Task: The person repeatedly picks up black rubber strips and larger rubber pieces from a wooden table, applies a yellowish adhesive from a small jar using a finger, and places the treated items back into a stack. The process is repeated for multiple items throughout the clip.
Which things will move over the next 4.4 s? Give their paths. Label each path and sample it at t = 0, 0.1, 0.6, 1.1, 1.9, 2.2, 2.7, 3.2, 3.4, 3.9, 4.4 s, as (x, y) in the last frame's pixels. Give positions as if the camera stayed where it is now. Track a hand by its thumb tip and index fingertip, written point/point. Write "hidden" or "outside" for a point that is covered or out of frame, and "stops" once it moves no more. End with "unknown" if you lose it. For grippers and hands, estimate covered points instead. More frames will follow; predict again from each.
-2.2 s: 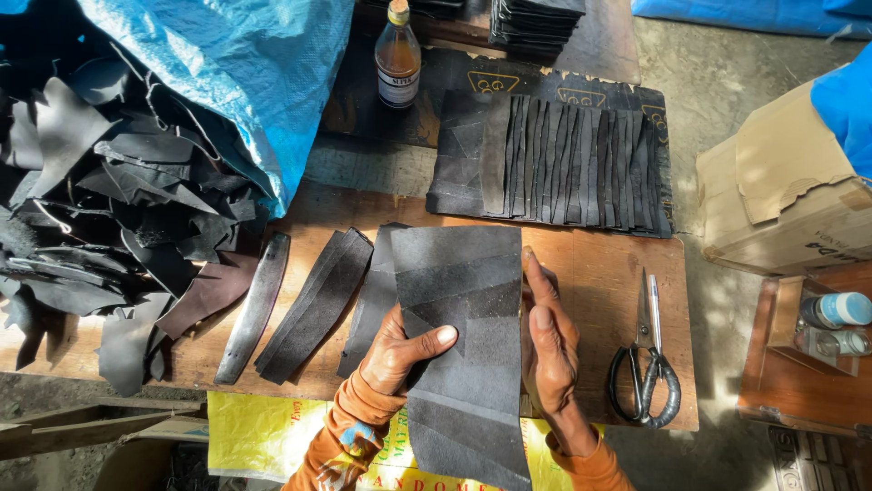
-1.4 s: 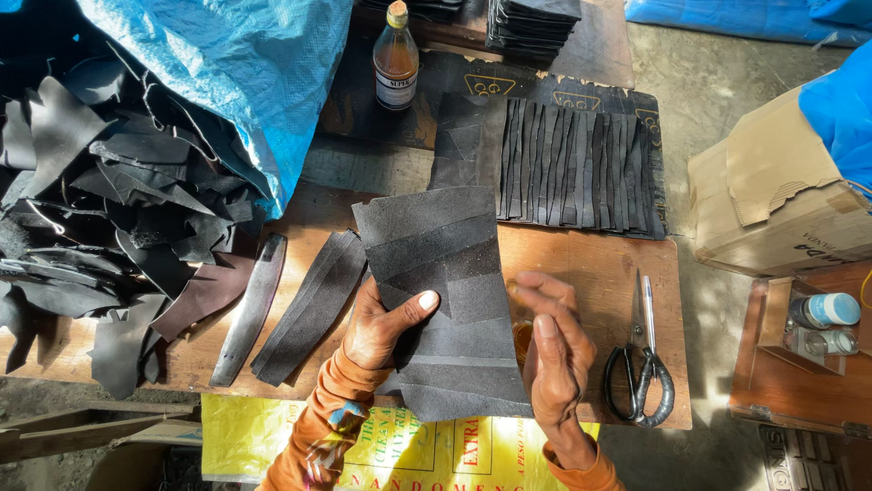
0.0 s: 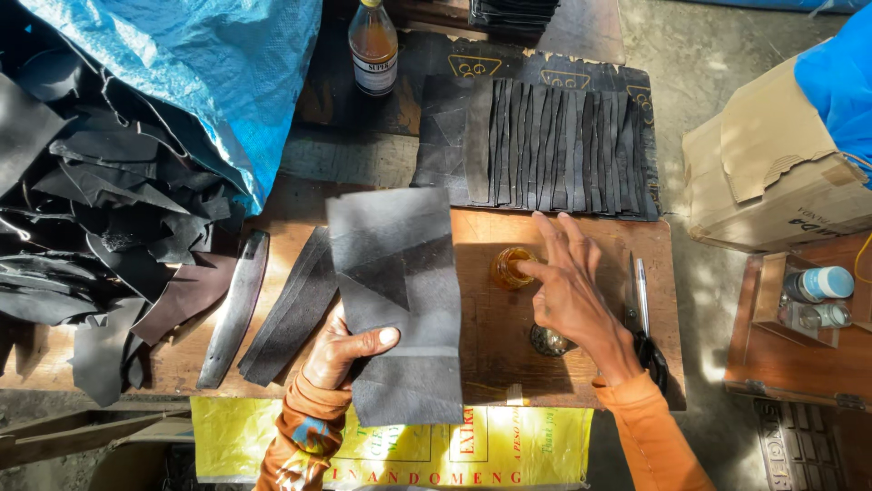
black patchwork rubber panel: (399, 307) (408, 308) (433, 327) (435, 298) (430, 279) (420, 261) (408, 255) (402, 250) (398, 244) (397, 239) (391, 233)
left hand: (390, 336)/(390, 310) (396, 339)/(398, 309) (419, 354)/(425, 310) (422, 329)/(427, 296) (420, 313)/(423, 274) (413, 296)/(412, 259) (414, 296)/(410, 247) (408, 289)/(404, 248) (405, 286)/(402, 241) (404, 280)/(398, 239) (399, 275)/(388, 235)
right hand: (543, 297)/(522, 271) (542, 294)/(527, 281) (550, 295)/(525, 284) (534, 293)/(531, 266) (511, 316)/(508, 275) (509, 322)/(500, 282) (496, 329)/(493, 291) (504, 330)/(498, 297) (514, 343)/(512, 296) (506, 342)/(495, 295) (498, 340)/(496, 306)

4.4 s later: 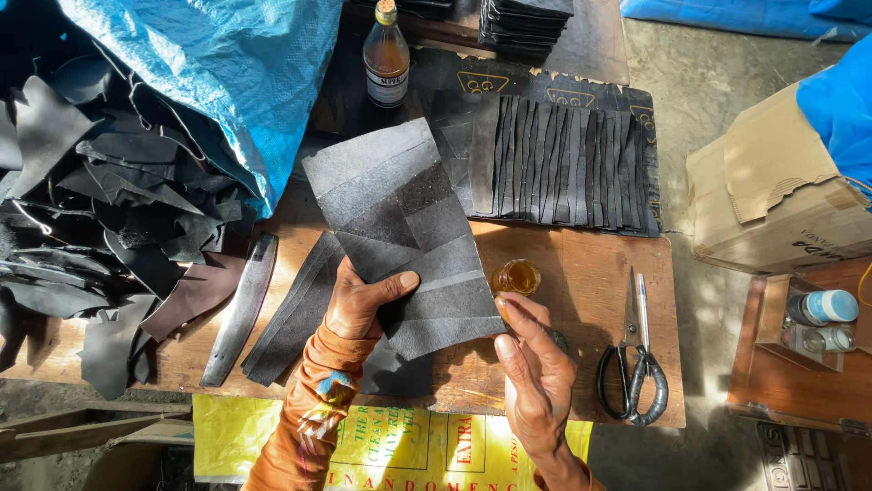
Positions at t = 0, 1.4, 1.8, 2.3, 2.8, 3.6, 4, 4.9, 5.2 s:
black patchwork rubber panel: (405, 237) (396, 241) (423, 298) (456, 349) (449, 340) (455, 152) stops
black patchwork rubber panel: (395, 371) (395, 371) (395, 371) (395, 371) (395, 371) (395, 371) (395, 371) (395, 371) (411, 296)
left hand: (410, 278)/(402, 239) (405, 282)/(396, 253) (409, 306)/(412, 276) (441, 362)/(461, 319) (437, 344)/(449, 299) (448, 162)/(433, 113) (443, 154)/(417, 106) (396, 341)/(375, 307) (388, 336)/(380, 310)
right hand: (504, 346)/(504, 313) (492, 353)/(498, 313) (549, 333)/(549, 300) (517, 312)/(539, 255) (506, 336)/(523, 279) (564, 323)/(546, 298) (553, 317)/(528, 290) (549, 302)/(521, 278) (559, 299)/(531, 287)

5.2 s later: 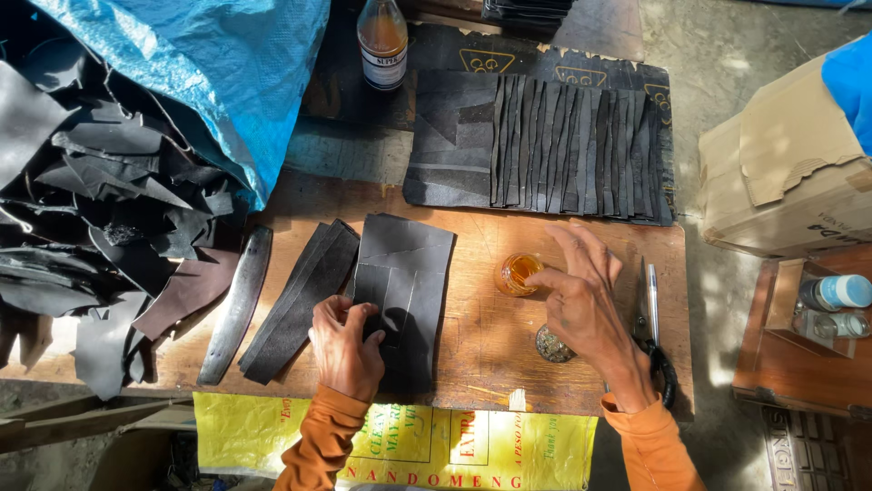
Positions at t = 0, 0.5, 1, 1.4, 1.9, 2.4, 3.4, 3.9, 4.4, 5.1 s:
black patchwork rubber panel: (401, 303) (396, 333) (400, 361) (465, 369) (472, 381) (469, 389) (450, 365) (459, 382) (449, 363) (429, 364)
left hand: (383, 336)/(373, 311) (351, 347)/(385, 316) (384, 322)/(387, 281) (450, 357)/(458, 313) (455, 369)/(462, 322) (451, 369)/(458, 320) (440, 342)/(442, 297) (444, 356)/(451, 310) (434, 334)/(440, 292) (421, 359)/(423, 314)
right hand: (560, 295)/(529, 283) (548, 301)/(523, 284) (566, 283)/(556, 265) (533, 303)/(564, 257) (547, 304)/(553, 269) (547, 301)/(551, 265) (528, 335)/(520, 301) (539, 314)/(543, 257) (540, 355)/(515, 311) (553, 301)/(529, 288)

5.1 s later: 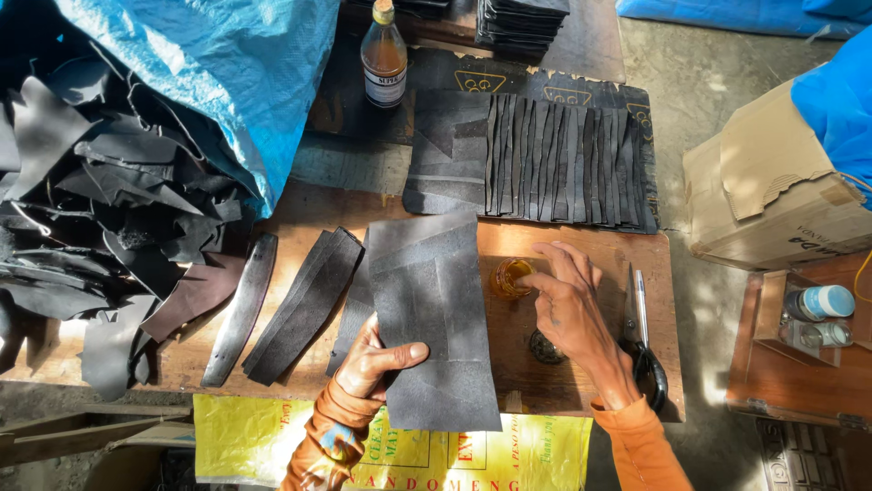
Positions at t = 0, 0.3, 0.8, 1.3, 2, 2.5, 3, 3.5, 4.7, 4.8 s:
black patchwork rubber panel: (433, 322) (441, 315) (440, 307) (434, 294) (422, 278) (398, 244) (385, 236) (377, 228) (373, 229) (364, 228)
left hand: (421, 352)/(423, 310) (432, 342)/(436, 308) (434, 335)/(438, 296) (425, 327)/(431, 286) (420, 314)/(420, 274) (400, 288)/(390, 248) (396, 282)/(383, 244) (388, 276)/(373, 238) (385, 272)/(370, 236) (378, 272)/(361, 235)
right hand: (547, 299)/(524, 287) (530, 302)/(528, 280) (515, 328)/(509, 293) (511, 339)/(501, 295) (501, 349)/(491, 305) (506, 348)/(497, 291) (499, 344)/(491, 297) (493, 343)/(488, 306) (489, 350)/(484, 312) (513, 334)/(508, 305)

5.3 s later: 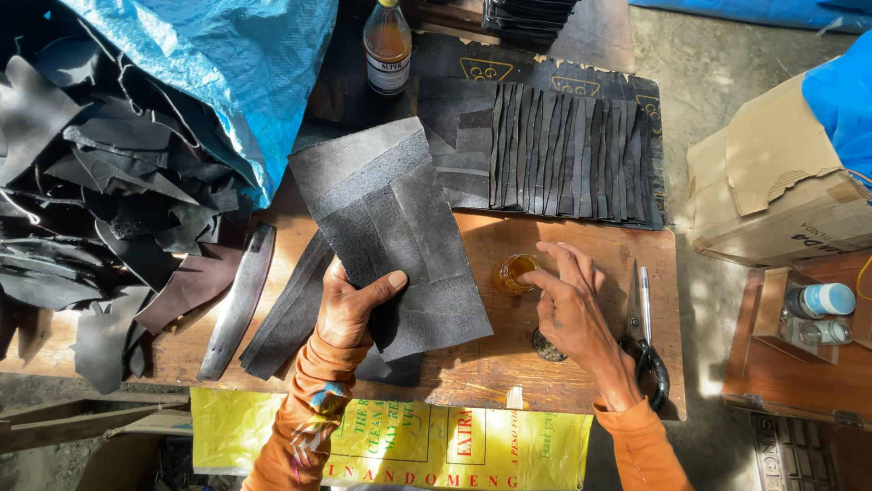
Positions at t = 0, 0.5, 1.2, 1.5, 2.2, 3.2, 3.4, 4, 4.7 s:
black patchwork rubber panel: (395, 239) (397, 233) (393, 231) (388, 241) (428, 229) (375, 186) (322, 236) (440, 277) (440, 277)
left hand: (400, 280)/(388, 242) (404, 274)/(390, 232) (400, 271)/(384, 234) (393, 275)/(379, 232) (410, 256)/(409, 216) (365, 206)/(348, 151) (319, 252)/(288, 185) (411, 321)/(391, 283) (280, 342)/(259, 322)
right hand: (549, 299)/(526, 282) (502, 347)/(502, 305) (494, 349)/(497, 310) (507, 346)/(495, 334) (559, 299)/(554, 267) (541, 302)/(514, 280) (556, 310)/(523, 286) (556, 302)/(534, 287) (536, 307)/(529, 299)

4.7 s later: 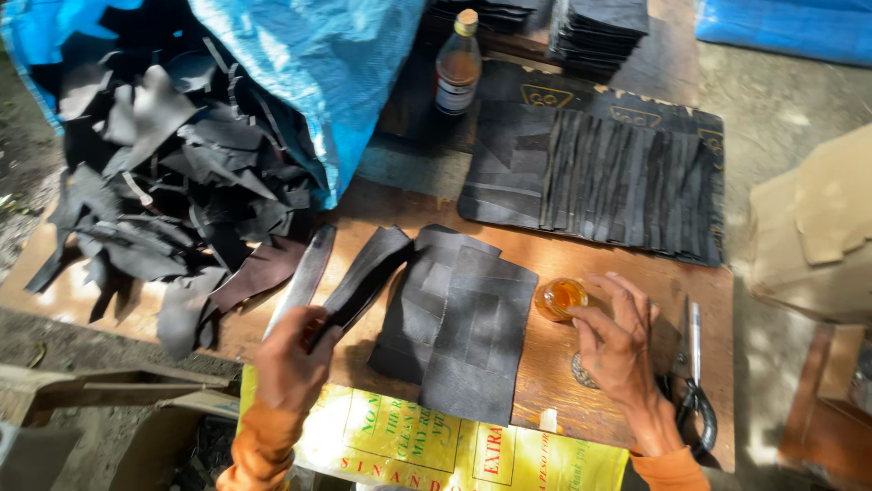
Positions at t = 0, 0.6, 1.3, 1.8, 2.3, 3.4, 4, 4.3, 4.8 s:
black rubber strip: (361, 284) (498, 346) (520, 383) (512, 381) (510, 380) (507, 378) (512, 374) (522, 370) (520, 350)
left hand: (337, 329)/(320, 309) (497, 317)/(497, 288) (529, 356)/(544, 298) (531, 361)/(547, 300) (527, 361)/(545, 300) (527, 354)/(542, 294) (527, 344)/(538, 281) (532, 347)/(535, 271) (524, 324)/(519, 259)
right hand: (579, 326)/(572, 318) (578, 329)/(578, 302) (563, 340)/(581, 304) (562, 343)/(574, 302) (556, 342)/(572, 297) (565, 344)/(566, 323) (554, 356)/(554, 323) (552, 359)/(558, 316) (581, 344)/(573, 329)

